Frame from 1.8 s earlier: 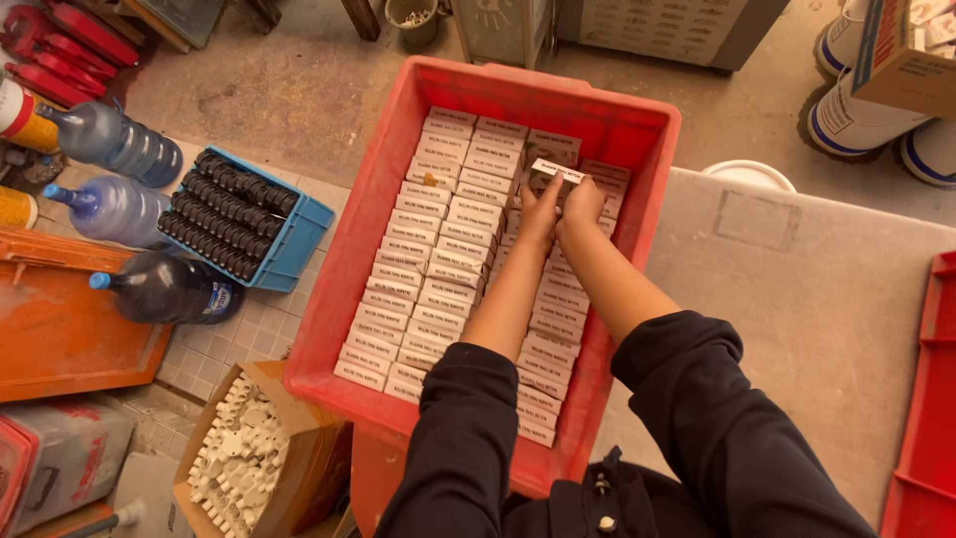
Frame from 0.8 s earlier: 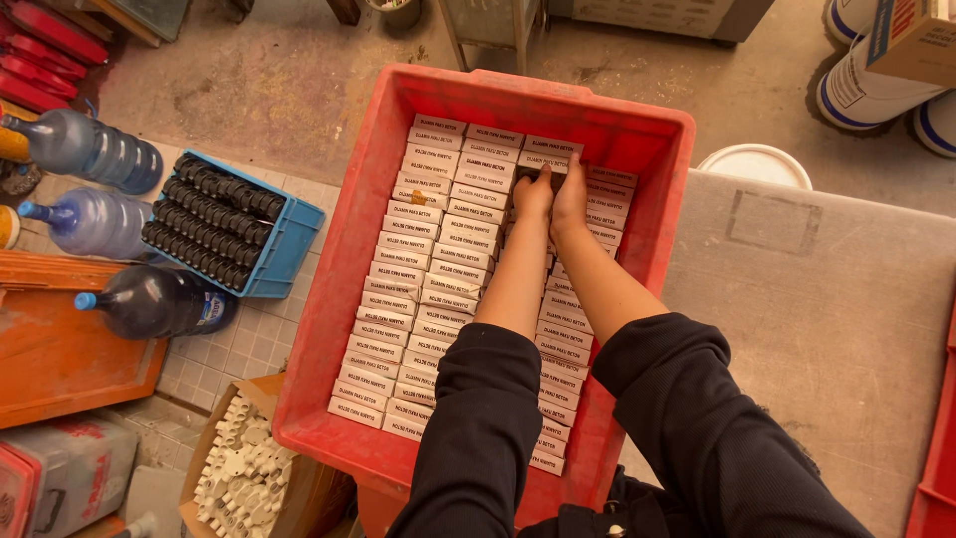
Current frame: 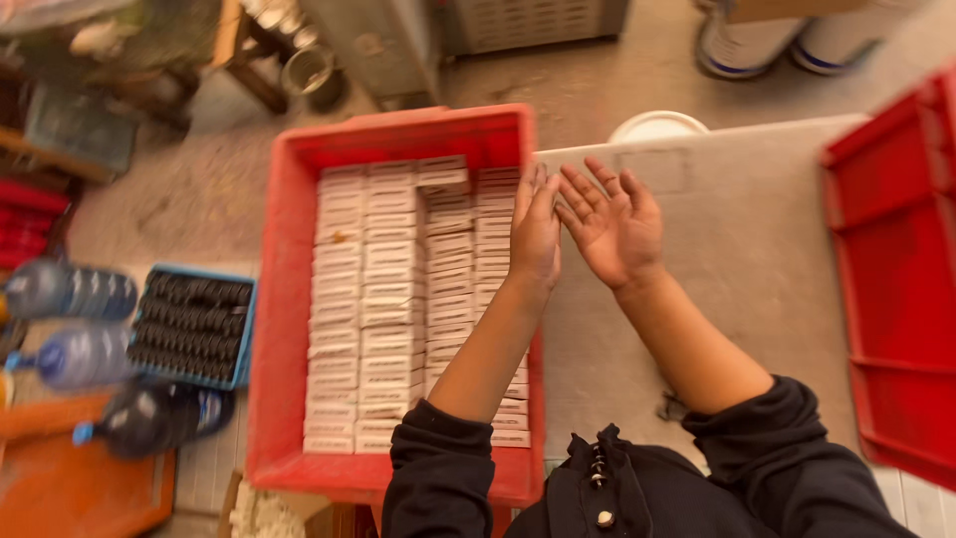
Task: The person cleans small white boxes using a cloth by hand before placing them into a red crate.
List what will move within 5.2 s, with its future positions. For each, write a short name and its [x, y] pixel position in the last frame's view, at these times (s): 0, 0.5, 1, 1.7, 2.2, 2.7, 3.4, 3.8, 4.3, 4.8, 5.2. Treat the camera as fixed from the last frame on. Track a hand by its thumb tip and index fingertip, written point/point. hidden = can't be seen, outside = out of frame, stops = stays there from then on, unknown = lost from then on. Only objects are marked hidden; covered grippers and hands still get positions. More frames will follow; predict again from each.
small white box: hidden outside outside outside [693, 339] [629, 370] [653, 362] stops
dark checkered cloth: [672, 405] [672, 405] [672, 405] [672, 405] [672, 405] [724, 383] [739, 394] [741, 395] [743, 396] [740, 398] [735, 394]
left hand: [553, 179]/[529, 163] outside outside outside [718, 387]/[672, 308] [615, 406]/[615, 340] [644, 396]/[641, 337] [644, 398]/[643, 337] [645, 399]/[644, 326] [645, 400]/[636, 323] [644, 398]/[632, 321]
right hand: [623, 173]/[589, 160] outside outside outside [708, 311]/[692, 300] [696, 364]/[667, 344] [700, 393]/[662, 367] [703, 414]/[667, 380] [695, 410]/[668, 379] [667, 396]/[649, 372] [666, 405]/[648, 385]

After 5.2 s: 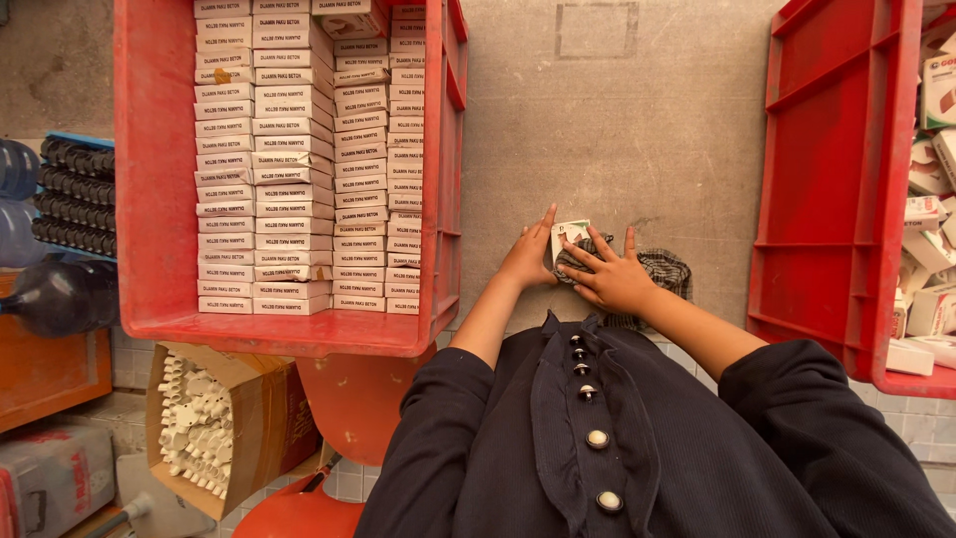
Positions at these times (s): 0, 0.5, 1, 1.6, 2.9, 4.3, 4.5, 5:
right hand: [574, 287]/[560, 268] [573, 288]/[554, 272] [575, 294]/[563, 279] [584, 272]/[571, 250] [585, 279]/[569, 268] [575, 228]/[561, 211] [557, 272]/[544, 249] [567, 264]/[575, 234]

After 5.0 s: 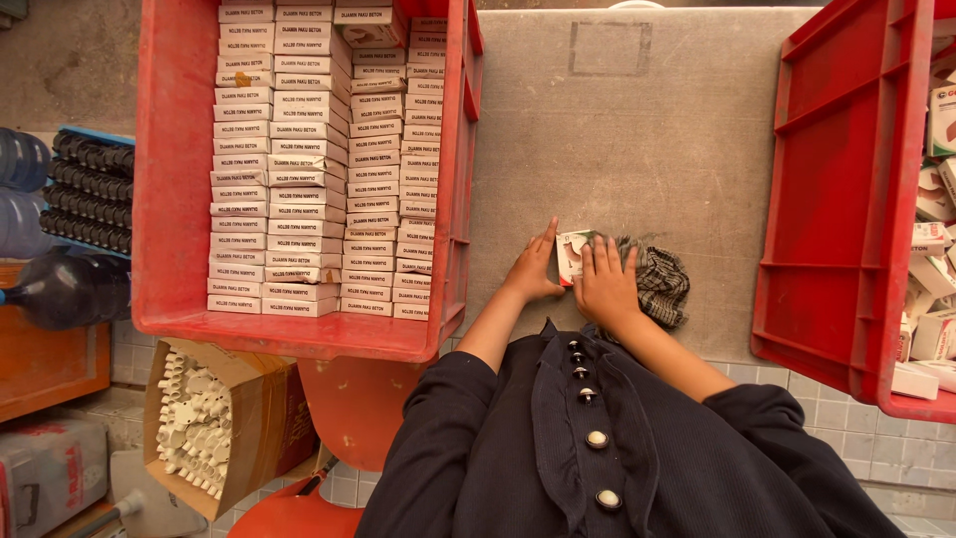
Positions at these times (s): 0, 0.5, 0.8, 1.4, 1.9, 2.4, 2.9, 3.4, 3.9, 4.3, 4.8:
small white box: [574, 256] [574, 258] [572, 260] [569, 258] [602, 263] [602, 263] [604, 257] stops
dark checkered cloth: [645, 278] [649, 280] [650, 279] [648, 277] [693, 294] [680, 279] [684, 275] [681, 278] [661, 286] [679, 281] [680, 278]
left hand: [561, 296]/[553, 218] [562, 295]/[554, 219] [562, 295]/[553, 218] [564, 295]/[553, 218] [597, 301]/[602, 216] [607, 294]/[586, 213] [606, 296]/[595, 219] [606, 297]/[598, 218] [592, 299]/[599, 219] [586, 291]/[588, 214] [586, 290]/[590, 215]
right hand: [575, 275]/[583, 246] [581, 276]/[572, 247] [579, 268]/[572, 240] [573, 268]/[570, 237] [661, 266]/[646, 246] [609, 248]/[590, 235] [630, 285]/[605, 276] [631, 284]/[606, 273] [664, 236]/[646, 223] [630, 286]/[599, 259] [617, 290]/[590, 258]

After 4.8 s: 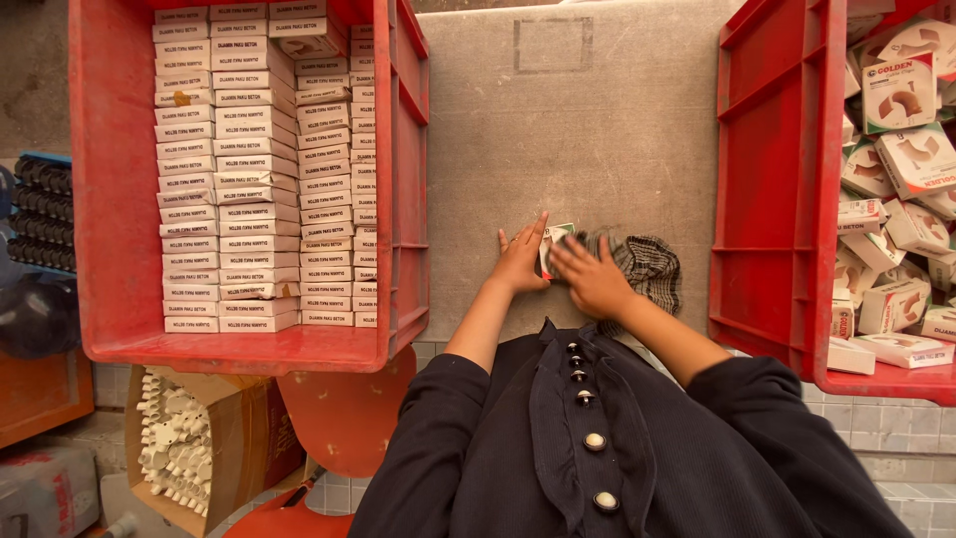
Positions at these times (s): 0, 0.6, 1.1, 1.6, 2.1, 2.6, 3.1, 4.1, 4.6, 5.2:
right hand: [576, 285]/[547, 254] [557, 299]/[546, 273] [549, 277]/[547, 249] [562, 274]/[566, 239] [548, 248]/[551, 215] [615, 256]/[593, 243] [581, 266]/[553, 259] [582, 291]/[548, 274] [559, 292]/[545, 272] [555, 273]/[552, 235]

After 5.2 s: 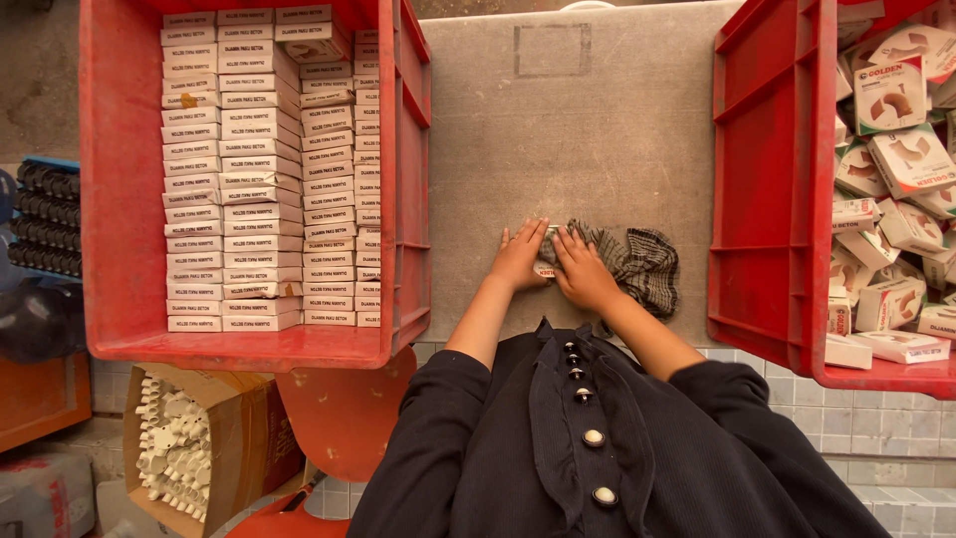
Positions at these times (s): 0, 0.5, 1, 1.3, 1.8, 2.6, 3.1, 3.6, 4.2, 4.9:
small white box: [548, 254] [548, 252] [547, 251] [545, 224] [601, 250] [453, 109] [300, 47] [306, 44] [314, 59] [314, 59]
left hand: [546, 285]/[548, 219] [545, 282]/[550, 220] [546, 285]/[538, 223] [563, 247]/[517, 205] [572, 234]/[548, 223] [470, 132]/[407, 83] [290, 43]/[278, 57] [298, 52]/[294, 61] [298, 59]/[309, 71] outside
right hand: [555, 273]/[552, 236] [554, 251]/[548, 222] [591, 288]/[583, 272] [574, 241]/[568, 230] [631, 212]/[645, 203] [487, 144]/[508, 113] [318, 15]/[343, 22] [319, 14]/[362, 30] outside/[369, 23] outside

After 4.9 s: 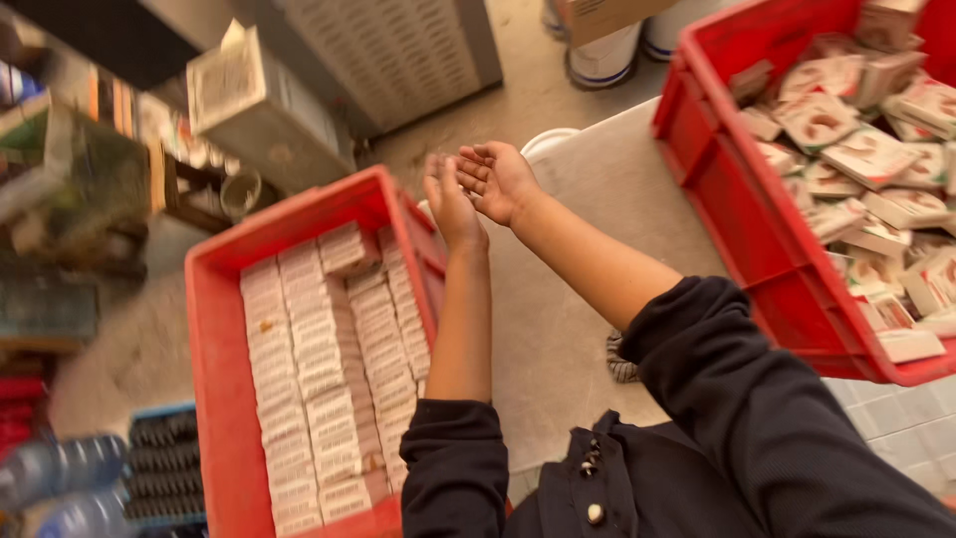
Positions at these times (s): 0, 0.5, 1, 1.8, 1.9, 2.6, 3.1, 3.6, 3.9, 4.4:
small white box: [869, 157] [869, 157] [869, 157] [883, 163] [892, 166] [775, 164] [567, 354] stops
dark checkered cloth: [621, 357] [621, 357] [621, 357] [621, 357] [621, 357] [621, 357] [621, 357] [659, 338] [650, 329] [624, 328]
left hand: [451, 159]/[434, 155] [845, 68]/[846, 65] [895, 128]/[876, 140] [883, 121]/[836, 146] [892, 128]/[833, 136] [779, 200]/[742, 150] [582, 385]/[548, 362] [565, 393]/[560, 326] [580, 386]/[555, 323] [578, 386]/[550, 320]
right hand: [476, 148]/[462, 151] [814, 31]/[801, 33] [949, 105]/[929, 119] [916, 157]/[918, 138] [908, 155]/[912, 150] [802, 168]/[813, 126] [575, 342]/[556, 324] [642, 354]/[621, 329] [611, 331]/[607, 320] [589, 366]/[569, 345]

